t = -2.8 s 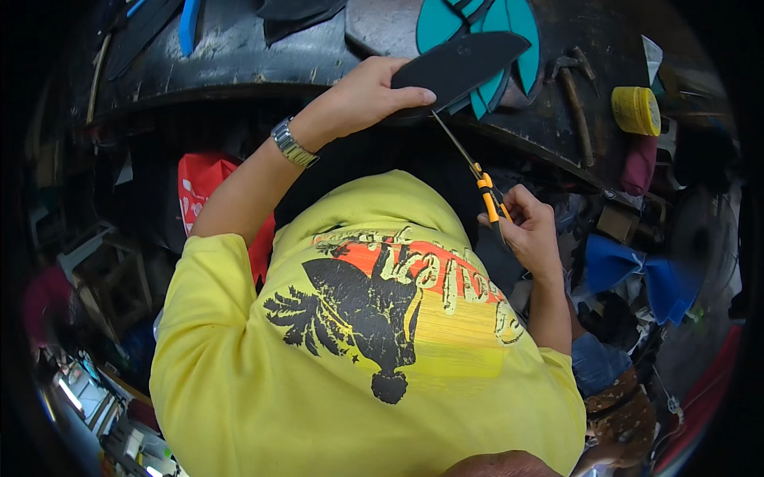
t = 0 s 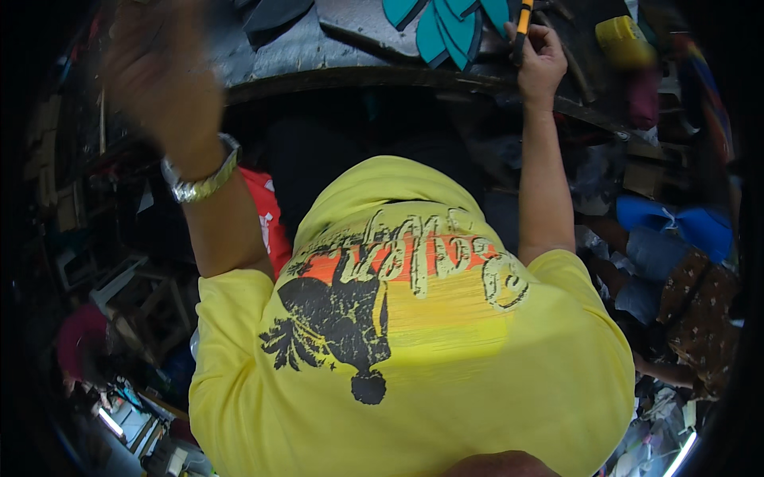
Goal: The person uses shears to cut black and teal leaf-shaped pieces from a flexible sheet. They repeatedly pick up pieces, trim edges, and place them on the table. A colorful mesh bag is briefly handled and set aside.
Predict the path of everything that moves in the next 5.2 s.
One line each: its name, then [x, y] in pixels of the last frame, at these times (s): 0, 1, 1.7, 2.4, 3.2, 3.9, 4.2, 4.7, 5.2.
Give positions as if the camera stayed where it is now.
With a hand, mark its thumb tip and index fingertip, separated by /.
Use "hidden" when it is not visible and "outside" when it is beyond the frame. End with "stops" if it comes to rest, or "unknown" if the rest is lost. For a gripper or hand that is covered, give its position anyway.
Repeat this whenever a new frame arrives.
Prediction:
orange and black shears: [524, 17] [524, 14] [521, 11] [520, 15] [521, 17] outside outside [484, 83] [479, 80]
black and teal leaf-shaped piece: hidden outside outside outside outside [448, 22] [459, 14] outside outside
left hand: outside [337, 17]/[339, 9] [339, 18]/[341, 10] outside outside outside [443, 40]/[445, 27] [398, 8]/outside [394, 8]/[403, 3]
right hand: [510, 29]/[520, 30] [505, 35]/[518, 39] [501, 36]/[517, 44] [499, 44]/[514, 47] [501, 46]/[515, 49] [475, 13]/[481, 3] [488, 6]/[502, 0] [510, 116]/[493, 113] [509, 117]/[495, 113]

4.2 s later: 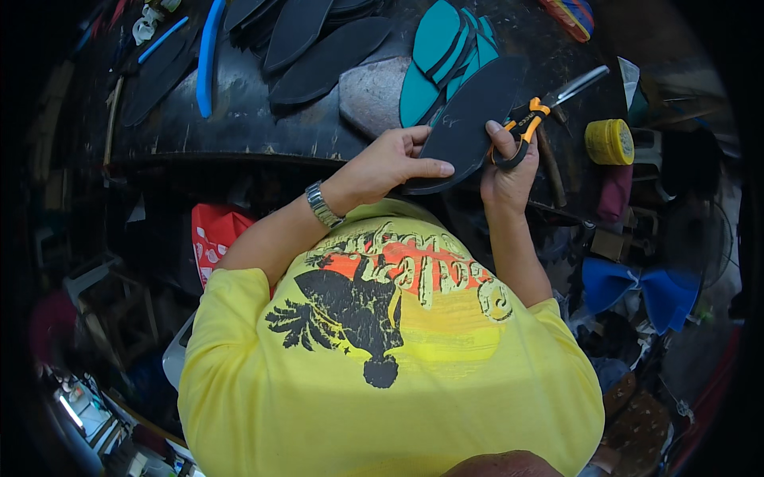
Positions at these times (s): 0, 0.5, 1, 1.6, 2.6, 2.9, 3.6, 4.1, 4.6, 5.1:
orange and black shears: [536, 111] [472, 201] [468, 197] [465, 194] [513, 120] stops
colorful striped mesh bag: [569, 16] [569, 16] [569, 16] [569, 16] [569, 16] [569, 16] [560, 1] [519, 9] [522, 29] outside
black and teal leaf-shaped piece: [467, 125] [436, 83] [436, 87] [429, 85] [339, 52] stops
left hand: [446, 155]/[451, 132] [414, 114]/[420, 98] [410, 116]/[419, 103] [402, 112]/[411, 101] [379, 111]/[377, 81] [401, 113]/[393, 89] [404, 121]/[398, 93] [405, 113]/[401, 89] [410, 113]/[405, 88] [413, 107]/[405, 81]
right hand: [495, 124]/[509, 114] [486, 231]/[474, 214] [486, 230]/[476, 215] [473, 231]/[482, 218] [520, 143]/[535, 139] [555, 35]/[566, 35] [574, 27]/[576, 30] [516, 37]/[519, 52] [549, 19]/[549, 28] unknown

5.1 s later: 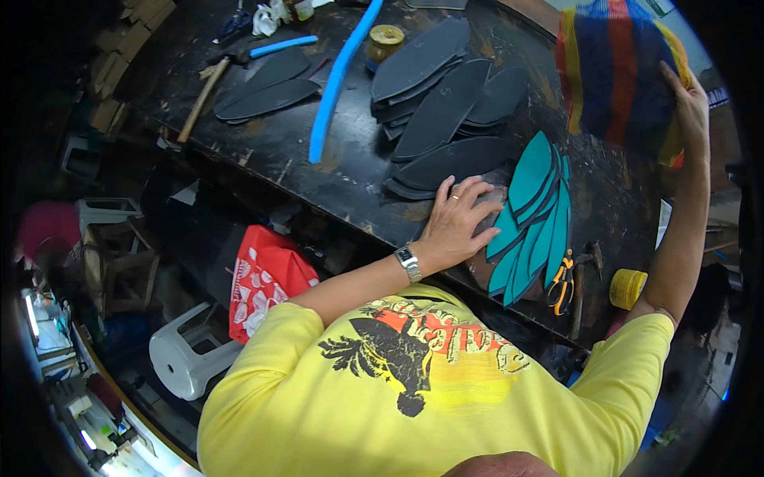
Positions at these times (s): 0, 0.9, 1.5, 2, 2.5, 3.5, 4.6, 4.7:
colorful striped mesh bag: [621, 81] [226, 86] [217, 1] [217, 1] [217, 1] [217, 1] hidden hidden
black and teal leaf-shaped piece: [530, 171] [530, 171] [530, 171] [530, 171] [530, 171] [539, 186] [536, 254] [529, 255]
black and teal leaf-shaped piece: hidden hidden hidden hidden hidden [531, 211] [513, 217] [513, 217]
left hand: [496, 233]/[498, 209] [179, 131]/[181, 113] [229, 6]/[241, 1] [393, 186]/[404, 170] [502, 212]/[505, 185] [518, 183]/[518, 172] [518, 261]/[523, 241] [519, 277]/[525, 256]
right hand: [663, 67]/[660, 59] [458, 238]/[451, 227] [459, 258]/[456, 247] [479, 284]/[479, 270] [558, 290]/[561, 283] [529, 264]/[537, 245] [546, 254]/[542, 243] [543, 255]/[539, 246]

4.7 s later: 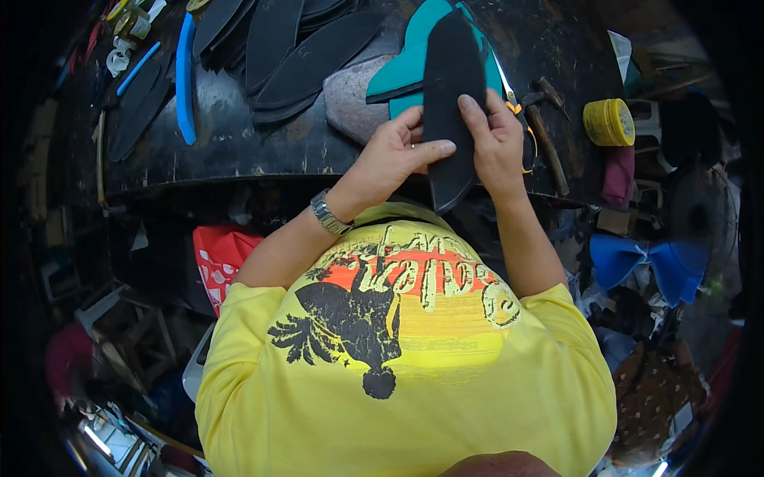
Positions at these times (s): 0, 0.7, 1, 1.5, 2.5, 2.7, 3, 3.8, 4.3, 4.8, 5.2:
orange and black shears: [514, 107] [513, 104] [538, 95] [471, 195] [467, 191] [466, 193] [464, 191] [491, 147] [482, 155] [462, 185] [458, 182]
black and teal leaf-shaped piece: [454, 110] [401, 81] [399, 79] [397, 85] [388, 95] [385, 96] [380, 92] [292, 70] stops
black and teal leaf-shaped piece: [400, 73] [400, 73] [400, 73] hidden hidden hidden hidden [433, 54] [432, 62] [391, 116] [401, 74]
left hand: [447, 137]/[448, 113] [413, 120]/[410, 91] [399, 113]/[403, 94] [396, 112]/[400, 92] [395, 115]/[400, 97] [394, 116]/[399, 98] [389, 113]/[393, 94] [426, 70]/[417, 30] [409, 62]/[421, 55] [389, 70]/[388, 48] [395, 112]/[400, 93]
right hand: [465, 100]/[458, 94] [515, 131]/[531, 134] [538, 131]/[532, 126] [484, 232]/[484, 211] [478, 228]/[485, 209] [478, 227]/[485, 208] [472, 226]/[483, 208] [502, 170]/[491, 182] [498, 176]/[483, 188] [478, 211]/[463, 201] [468, 215]/[465, 203]

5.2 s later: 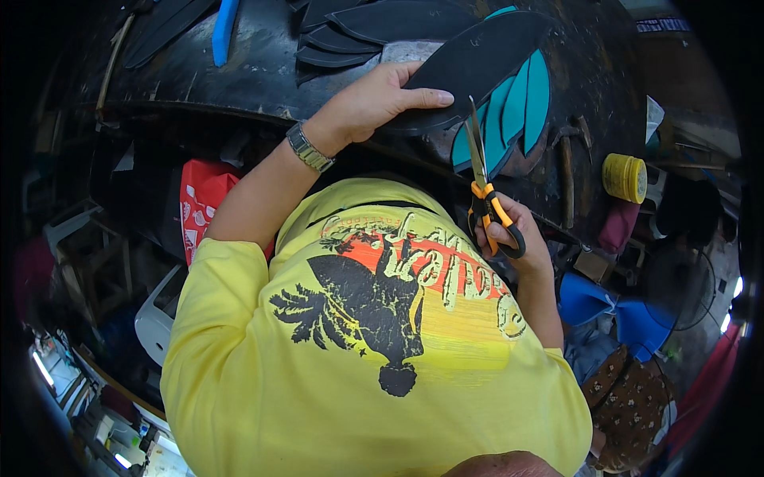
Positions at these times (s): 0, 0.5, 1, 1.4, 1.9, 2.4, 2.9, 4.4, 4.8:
orange and black shears: [483, 191] [486, 207] [484, 207] [483, 206] [504, 183] [509, 168] [509, 165] [477, 189] [477, 184]
black and teal leaf-shaped piece: [470, 70] [455, 85] [460, 85] [462, 87] [438, 50] [412, 14] stops
black and teal leaf-shaped piece: [502, 28] [502, 28] [502, 28] [502, 28] [502, 28] [505, 31] [522, 23] [483, 77] [482, 73]
left hand: [450, 104]/[456, 88] [443, 101]/[448, 91] [442, 103]/[452, 89] [441, 103]/[451, 91] [391, 32]/outside [503, 66]/[491, 31] [497, 31]/[492, 4] [429, 65]/[457, 80] [431, 61]/[461, 76]
right hand: [485, 225]/[481, 213] [492, 246]/[496, 228] [493, 243]/[494, 227] [488, 242]/[494, 227] [491, 214]/[504, 209] [518, 190]/[504, 200] [515, 188]/[502, 197] [478, 227]/[475, 212] [480, 218]/[472, 201]

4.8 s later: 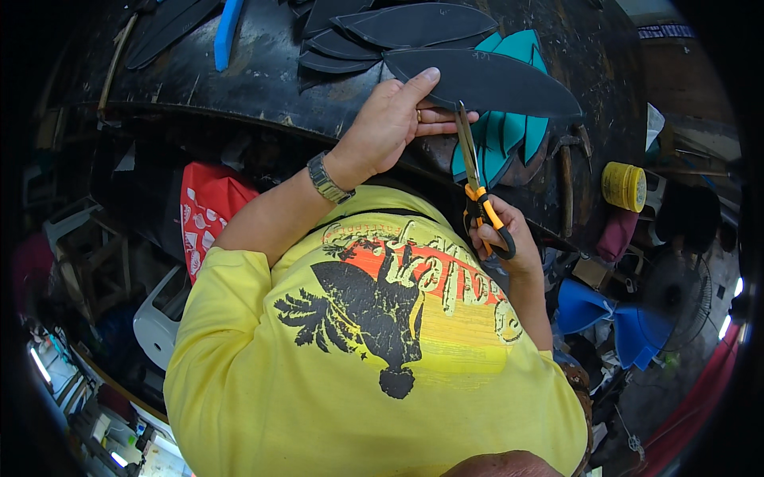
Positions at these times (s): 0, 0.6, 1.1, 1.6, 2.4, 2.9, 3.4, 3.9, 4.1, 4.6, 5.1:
orange and black shears: [476, 193] [475, 190] [473, 188] [507, 173] [604, 140] [594, 164] [480, 192] [482, 183] [482, 184] [479, 185] [565, 171]
black and teal leaf-shaped piece: [483, 82] [481, 80] [479, 80] [460, 26] [406, 16] stops
black and teal leaf-shaped piece: [466, 101] [466, 101] [466, 101] [466, 101] [472, 80] [504, 125] [490, 64] [491, 69] [492, 73] [484, 77] [410, 102]
left hand: [433, 71]/[462, 85] [435, 70]/[463, 84] [435, 67]/[462, 83] [420, 26]/[409, 7] [490, 145]/[504, 125] [486, 87]/[479, 82] [430, 46]/[456, 55] [439, 54]/[467, 67] [441, 55]/[469, 68] [428, 64]/[454, 75] [367, 110]/[377, 106]
right hand: [478, 227]/[471, 209] [470, 224]/[475, 212] [467, 222]/[476, 212] [489, 203]/[506, 200] [575, 150]/[589, 151] [554, 180]/[575, 158] [480, 231]/[470, 206] [484, 215]/[475, 203] [481, 218]/[476, 204] [468, 220]/[484, 214] [530, 185]/[544, 186]

